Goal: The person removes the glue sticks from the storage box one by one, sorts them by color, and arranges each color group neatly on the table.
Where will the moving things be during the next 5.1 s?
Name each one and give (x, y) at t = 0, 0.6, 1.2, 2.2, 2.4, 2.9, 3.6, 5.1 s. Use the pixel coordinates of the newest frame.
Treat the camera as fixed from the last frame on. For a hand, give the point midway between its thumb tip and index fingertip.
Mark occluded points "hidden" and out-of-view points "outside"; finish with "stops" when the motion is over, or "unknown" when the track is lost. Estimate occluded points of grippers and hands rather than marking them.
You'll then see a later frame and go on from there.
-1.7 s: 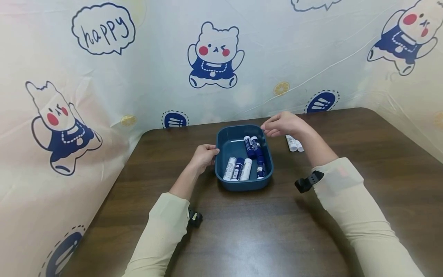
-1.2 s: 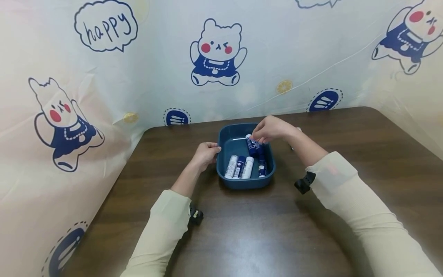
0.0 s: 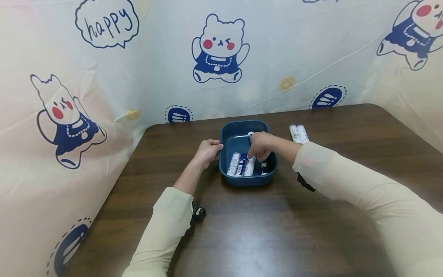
white glue stick: (250, 165) (247, 165) (247, 165) (248, 163) (247, 162) (244, 156) (248, 145) (296, 118)
right hand: (244, 156) (240, 162) (240, 162) (240, 158) (240, 157) (237, 149) (241, 138) (289, 114)

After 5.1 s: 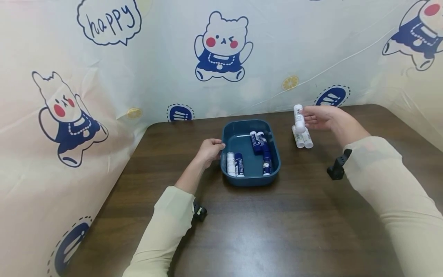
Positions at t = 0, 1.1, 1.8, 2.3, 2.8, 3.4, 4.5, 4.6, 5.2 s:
white glue stick: (299, 119) (313, 129) (315, 136) (315, 136) (313, 136) stops
right hand: (293, 113) (310, 124) (314, 131) (313, 132) (310, 132) (309, 132) (311, 131) (311, 130) (306, 126)

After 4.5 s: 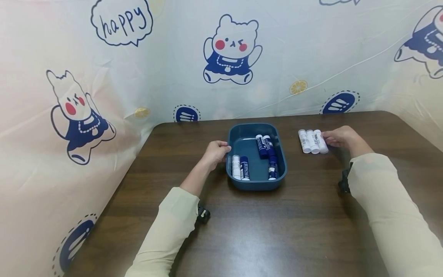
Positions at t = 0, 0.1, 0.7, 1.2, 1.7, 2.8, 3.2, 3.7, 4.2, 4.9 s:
right hand: (319, 136) (319, 135) (314, 130) (304, 126) (294, 125) (265, 132) (255, 135) (240, 150) (232, 159) (230, 165)

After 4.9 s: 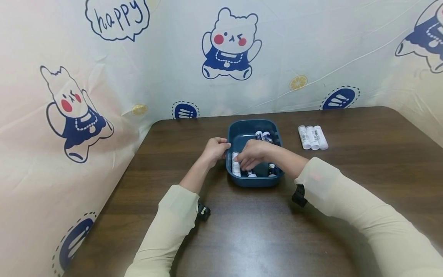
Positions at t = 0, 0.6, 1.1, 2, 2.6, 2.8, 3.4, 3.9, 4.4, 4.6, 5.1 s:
white glue stick: (236, 164) (235, 163) (235, 162) (235, 162) (237, 158) (238, 155) (246, 147) (256, 140) (274, 131) (285, 126) (312, 118)
dark blue glue stick: (250, 172) (261, 170) (257, 165) stops
right hand: (230, 162) (231, 163) (231, 161) (230, 161) (232, 158) (234, 155) (242, 147) (252, 139) (271, 130) (281, 126) (308, 116)

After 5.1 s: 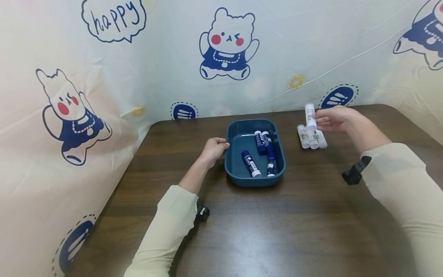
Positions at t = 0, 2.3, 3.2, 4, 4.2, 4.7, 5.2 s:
white glue stick: (311, 117) hidden (328, 135) stops

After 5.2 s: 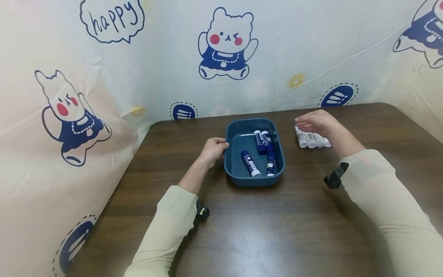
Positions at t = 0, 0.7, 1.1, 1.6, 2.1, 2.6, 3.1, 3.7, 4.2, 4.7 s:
dark blue glue stick: (259, 142) (259, 142) (259, 142) (259, 142) (259, 142) (260, 143) (252, 143) (250, 143) (249, 142) (248, 138)
right hand: (291, 120) (270, 121) (262, 123) (253, 127) (251, 133) (252, 137) (247, 143) (245, 143) (245, 142) (244, 139)

